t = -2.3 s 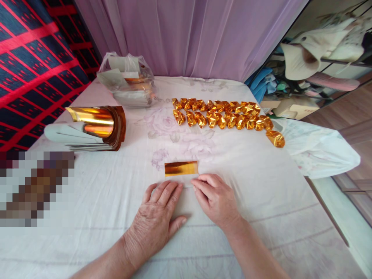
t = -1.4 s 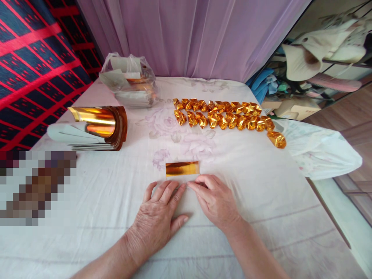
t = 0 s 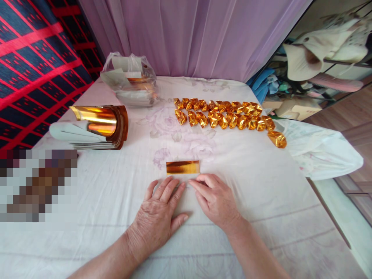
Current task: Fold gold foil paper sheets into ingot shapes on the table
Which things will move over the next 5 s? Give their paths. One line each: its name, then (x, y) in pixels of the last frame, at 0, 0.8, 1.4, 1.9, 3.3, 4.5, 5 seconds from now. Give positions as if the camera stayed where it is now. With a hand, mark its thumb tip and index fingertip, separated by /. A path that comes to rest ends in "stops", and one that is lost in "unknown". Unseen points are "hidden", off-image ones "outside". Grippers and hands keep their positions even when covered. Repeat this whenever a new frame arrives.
right hand: (198, 188)/(188, 181) (198, 185)/(192, 186) (191, 182)/(195, 185) (195, 182)/(193, 184) (201, 182)/(195, 184) (195, 183)/(188, 183) (189, 184)/(188, 186)

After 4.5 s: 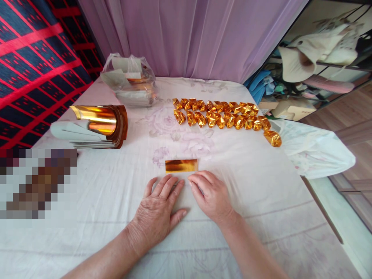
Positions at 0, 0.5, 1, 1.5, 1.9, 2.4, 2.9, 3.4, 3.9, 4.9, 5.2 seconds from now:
left hand: (187, 208)/(184, 183) (187, 208)/(183, 183) (185, 208)/(181, 186) (184, 208)/(181, 186) (182, 205)/(178, 188) (179, 202)/(177, 186) (175, 198)/(176, 187) (173, 197)/(173, 187) (171, 195)/(173, 189) (172, 196)/(175, 183) (179, 202)/(182, 182)

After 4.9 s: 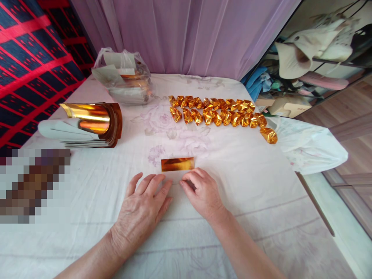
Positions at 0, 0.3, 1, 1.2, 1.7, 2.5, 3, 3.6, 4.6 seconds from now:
left hand: (168, 195)/(171, 182) (175, 200)/(178, 181) (169, 198)/(171, 184) (168, 198)/(169, 185) (166, 199)/(170, 185) (165, 200)/(168, 187) (162, 198)/(167, 189) (163, 185)/(160, 172) (161, 181)/(161, 176)
right hand: (184, 180)/(183, 184) (184, 180)/(183, 183) (184, 180)/(183, 184) (184, 180)/(183, 184) (177, 180)/(183, 182) (188, 181)/(185, 185) (192, 180)/(184, 182) (193, 177)/(191, 168) (188, 177)/(186, 173)

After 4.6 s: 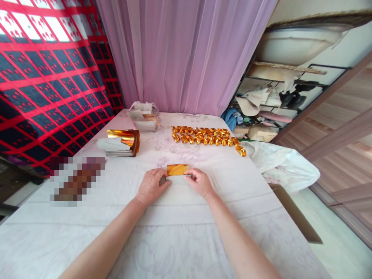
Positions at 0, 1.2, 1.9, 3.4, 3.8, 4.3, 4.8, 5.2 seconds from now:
gold foil paper sheet with white backing: (177, 172) (177, 185) (180, 180) (179, 175) (182, 175) (181, 179) stops
left hand: (166, 181)/(166, 178) (170, 175)/(168, 171) (176, 168)/(181, 164) (179, 186)/(181, 175) (173, 185)/(181, 175) (165, 187)/(177, 178) (173, 198)/(179, 185) (171, 197)/(178, 187)
right hand: (186, 177)/(184, 176) (187, 185)/(186, 182) (190, 180)/(188, 176) (187, 167)/(185, 159) (188, 166)/(185, 160) (193, 176)/(188, 169) (197, 187)/(189, 179) (197, 183)/(187, 181)

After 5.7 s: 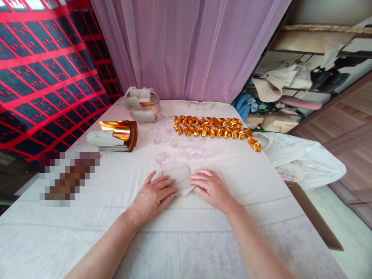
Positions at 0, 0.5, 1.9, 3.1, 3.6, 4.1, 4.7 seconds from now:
left hand: (172, 195)/(177, 192) (172, 188)/(170, 191) (186, 206)/(187, 187) (191, 214)/(187, 189) stops
right hand: (195, 186)/(188, 185) (191, 182)/(189, 183) (190, 178)/(192, 183) (191, 177)/(191, 175) (191, 177)/(192, 177) (189, 183)/(189, 180) (195, 180)/(190, 181)

